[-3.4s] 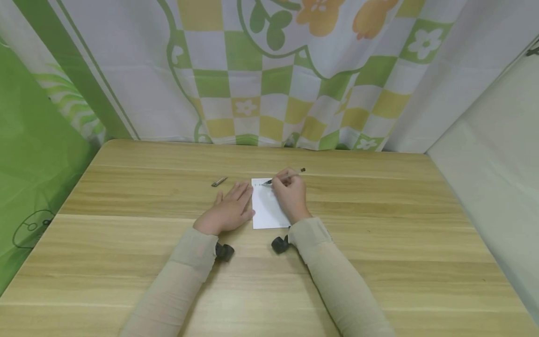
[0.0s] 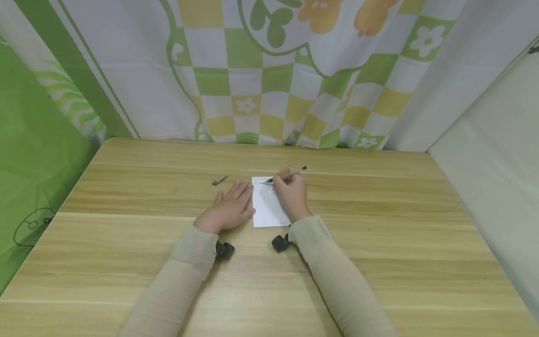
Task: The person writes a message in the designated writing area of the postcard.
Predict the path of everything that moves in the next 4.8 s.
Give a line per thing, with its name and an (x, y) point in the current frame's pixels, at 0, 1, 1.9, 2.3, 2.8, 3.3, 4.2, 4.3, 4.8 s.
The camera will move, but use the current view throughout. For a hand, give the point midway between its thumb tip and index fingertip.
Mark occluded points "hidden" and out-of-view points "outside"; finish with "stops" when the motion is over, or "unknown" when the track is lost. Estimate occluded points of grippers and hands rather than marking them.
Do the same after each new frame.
clear pen with black grip: (285, 175) (285, 176) (285, 176) (287, 175) (292, 172) stops
right hand: (279, 178) (279, 179) (279, 178) (281, 177) (285, 171) stops

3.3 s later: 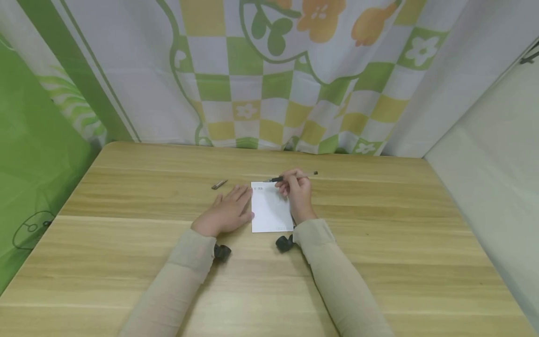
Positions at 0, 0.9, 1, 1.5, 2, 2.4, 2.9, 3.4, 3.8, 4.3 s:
pen cap with black clip: (219, 185) (219, 185) (220, 185) (220, 185) (223, 193) (223, 192) (226, 193) (243, 195) (253, 194) (255, 193)
left hand: (256, 200) (231, 178) (228, 180) (226, 185) (225, 188) (225, 190) (229, 191) (245, 194) (253, 194) (256, 194)

